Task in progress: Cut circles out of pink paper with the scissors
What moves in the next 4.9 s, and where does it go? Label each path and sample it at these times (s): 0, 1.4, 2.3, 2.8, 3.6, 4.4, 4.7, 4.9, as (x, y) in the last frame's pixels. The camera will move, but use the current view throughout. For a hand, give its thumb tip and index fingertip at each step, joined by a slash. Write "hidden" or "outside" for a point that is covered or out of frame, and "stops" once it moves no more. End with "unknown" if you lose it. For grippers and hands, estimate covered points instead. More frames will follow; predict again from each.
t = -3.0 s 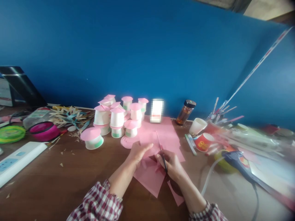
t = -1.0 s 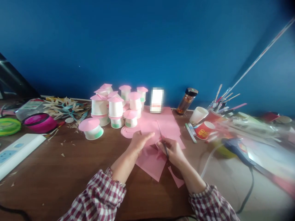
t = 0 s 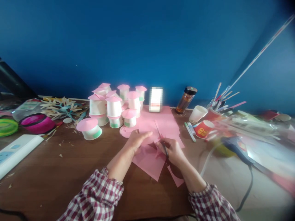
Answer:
left hand: (152, 132)/(150, 131) (153, 133)/(150, 133) (153, 133)/(151, 133) (151, 127)/(149, 132) (162, 129)/(161, 138) (160, 131)/(159, 136) stops
right hand: (157, 145)/(157, 148) (156, 144)/(156, 146) (157, 144)/(158, 148) (157, 141)/(159, 146) (157, 139)/(159, 143) (155, 141)/(156, 142) stops

